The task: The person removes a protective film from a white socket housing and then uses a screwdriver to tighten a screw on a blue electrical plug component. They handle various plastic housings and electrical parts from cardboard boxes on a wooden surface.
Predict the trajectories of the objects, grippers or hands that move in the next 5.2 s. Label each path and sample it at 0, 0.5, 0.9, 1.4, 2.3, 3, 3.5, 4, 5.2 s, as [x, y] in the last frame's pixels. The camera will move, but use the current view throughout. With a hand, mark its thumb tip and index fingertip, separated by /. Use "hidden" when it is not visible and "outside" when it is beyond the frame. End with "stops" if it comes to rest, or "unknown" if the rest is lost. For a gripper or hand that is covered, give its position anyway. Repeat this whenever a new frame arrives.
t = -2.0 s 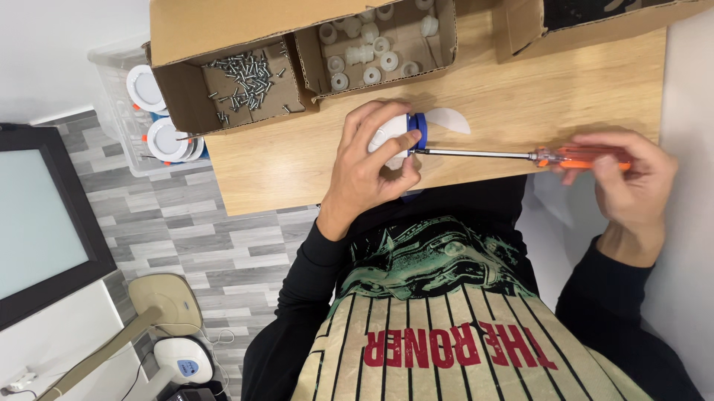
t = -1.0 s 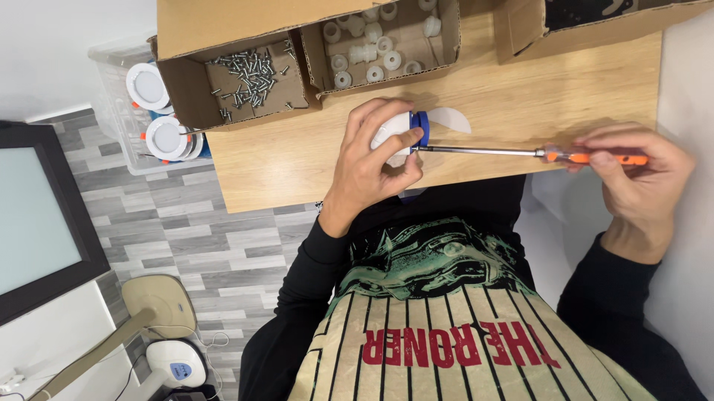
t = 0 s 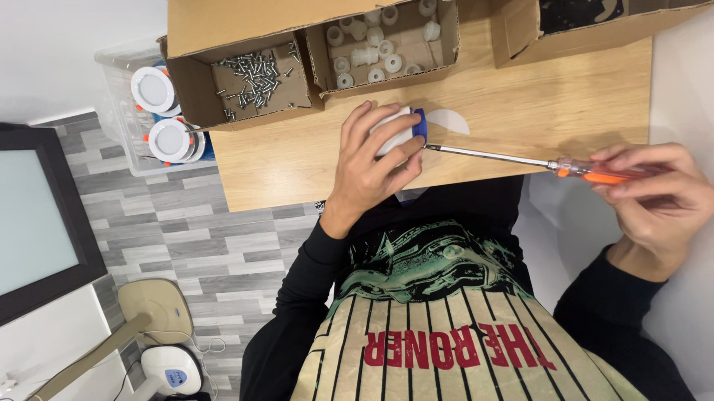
orange-handled screwdriver: [549, 165] [564, 165] [583, 142] [569, 161] [543, 157] [534, 154] [528, 156] [522, 164] [524, 162]
left hand: [421, 146]/[421, 143] [374, 142]/[368, 135] [287, 108]/[271, 116] [432, 155]/[402, 108] [427, 158]/[413, 145] [427, 157]/[422, 141] stops
right hand: [594, 184]/[614, 188] [623, 186]/[644, 187] [646, 178]/[663, 158] [659, 162]/[660, 153] [617, 157]/[625, 148] [608, 147]/[598, 140] [575, 167]/[595, 149] [581, 146]/[570, 141] [563, 172]/[579, 156]

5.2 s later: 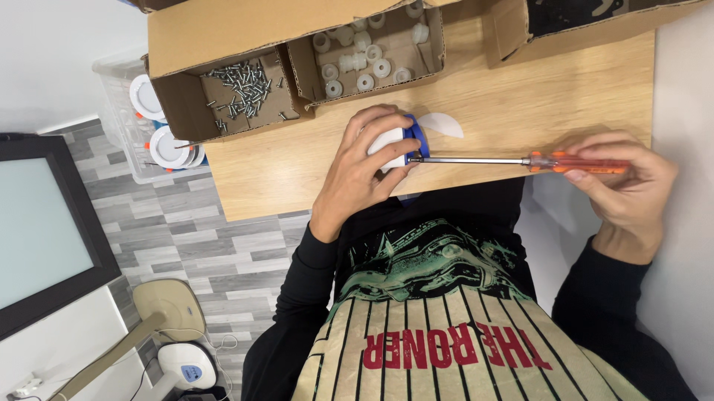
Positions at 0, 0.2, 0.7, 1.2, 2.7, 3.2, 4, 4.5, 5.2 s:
orange-handled screwdriver: [524, 162] [524, 160] [526, 157] [528, 159] [529, 156] [533, 150] [543, 161] [559, 140] [549, 107]
small metal screw: [413, 159] [412, 159] [412, 159] [411, 159] [410, 158] [412, 157] [414, 156] [349, 140] hidden
left hand: [419, 161]/[418, 144] [419, 161]/[418, 145] [418, 159]/[417, 145] [414, 159]/[415, 148] [409, 160]/[414, 151] [408, 160]/[414, 152] [420, 156]/[412, 152] [350, 143]/[341, 145] [432, 170]/[418, 115]
right hand: [565, 172]/[582, 155] [570, 171]/[572, 141] [564, 172]/[580, 146] [571, 164]/[588, 145] [572, 166]/[590, 145] [571, 156]/[597, 130] [585, 174]/[611, 168] [602, 153]/[632, 154] [579, 123]/[601, 118]

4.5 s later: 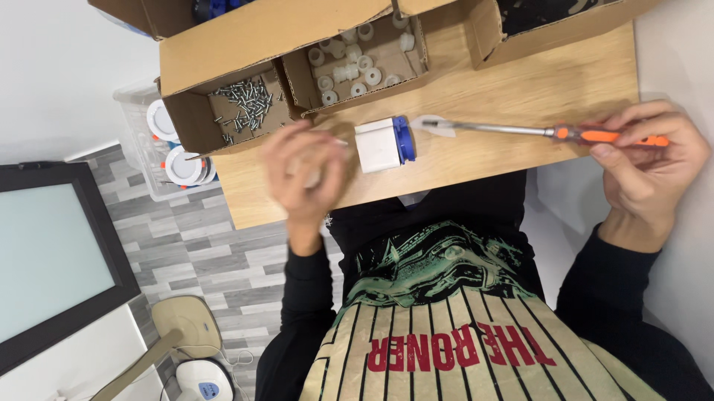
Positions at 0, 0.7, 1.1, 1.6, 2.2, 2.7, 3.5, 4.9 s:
orange-handled screwdriver: [547, 133] [533, 101] [522, 101] [523, 98] [523, 98] [523, 98] [506, 89] [425, 11]
blue socket with flip lid: [404, 139] [404, 144] [397, 147] [390, 149] [422, 166] [344, 139] hidden outside
black rubber gasket: hidden hidden hidden hidden [437, 161] [478, 93] hidden hidden
left hand: [342, 145]/[333, 148] [423, 168]/[405, 116] [424, 173]/[407, 117] [417, 183]/[407, 138] [445, 198]/[429, 155] [372, 174]/[330, 124] unknown
right hand: [591, 142]/[621, 142] [565, 115]/[586, 109] [548, 114]/[561, 108] [494, 132]/[499, 122] [442, 144]/[437, 139] [504, 107]/[507, 101] [493, 86]/[493, 65] outside/[340, 24]

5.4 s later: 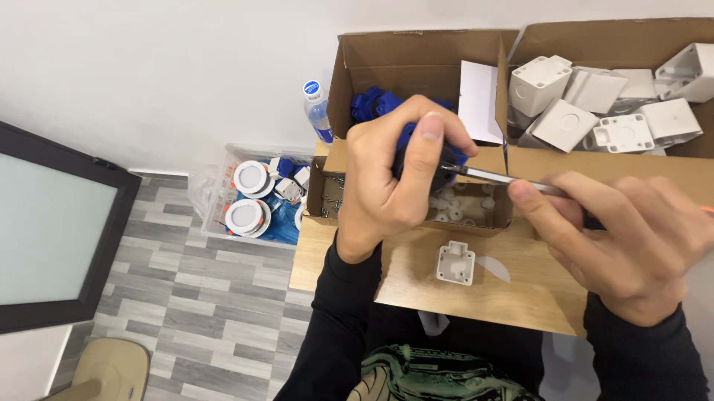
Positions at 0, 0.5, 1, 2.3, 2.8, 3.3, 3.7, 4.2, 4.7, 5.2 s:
orange-handled screwdriver: [580, 198] [622, 196] [607, 220] [606, 217] [602, 213] [662, 194] [683, 172] [620, 213] [710, 170] [599, 219]
blue socket with flip lid: [430, 158] [430, 178] [467, 200] [459, 183] [455, 182] [454, 122] [513, 125] [547, 163] [521, 161] [531, 159]
left hand: [435, 117]/[463, 147] [442, 146]/[468, 154] [466, 171]/[494, 182] [459, 149]/[489, 167] [443, 153]/[476, 160] [484, 155]/[454, 87] [521, 139]/[518, 90] [533, 126]/[545, 124] [528, 109]/[535, 136] [522, 111]/[532, 120]
right hand: [573, 182]/[514, 187] [623, 169]/[554, 175] [585, 197]/[532, 214] [567, 195]/[514, 208] [542, 199]/[509, 206] [604, 172]/[602, 161] [620, 162]/[653, 112] [519, 195]/[578, 130] [652, 144]/[598, 135] [512, 195]/[566, 148]

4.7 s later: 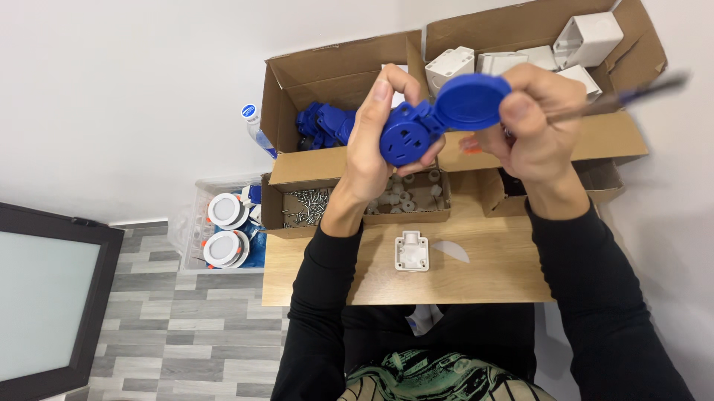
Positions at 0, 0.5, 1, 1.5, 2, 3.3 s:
orange-handled screwdriver: [563, 115] [486, 175] [512, 168] [524, 161] [467, 172] [523, 155]
blue socket with flip lid: [409, 136] [415, 132] [402, 134] [401, 121] [409, 120] [428, 106]
left hand: [386, 86]/[411, 111] [378, 89]/[407, 98] [374, 90]/[407, 104] [378, 80]/[402, 96] [383, 104]/[408, 94] [431, 135]/[430, 70]
right hand: [509, 100]/[479, 104] [415, 168]/[445, 118] [461, 160]/[458, 118] [474, 121]/[459, 102] [424, 163]/[433, 115] [474, 116]/[468, 67]

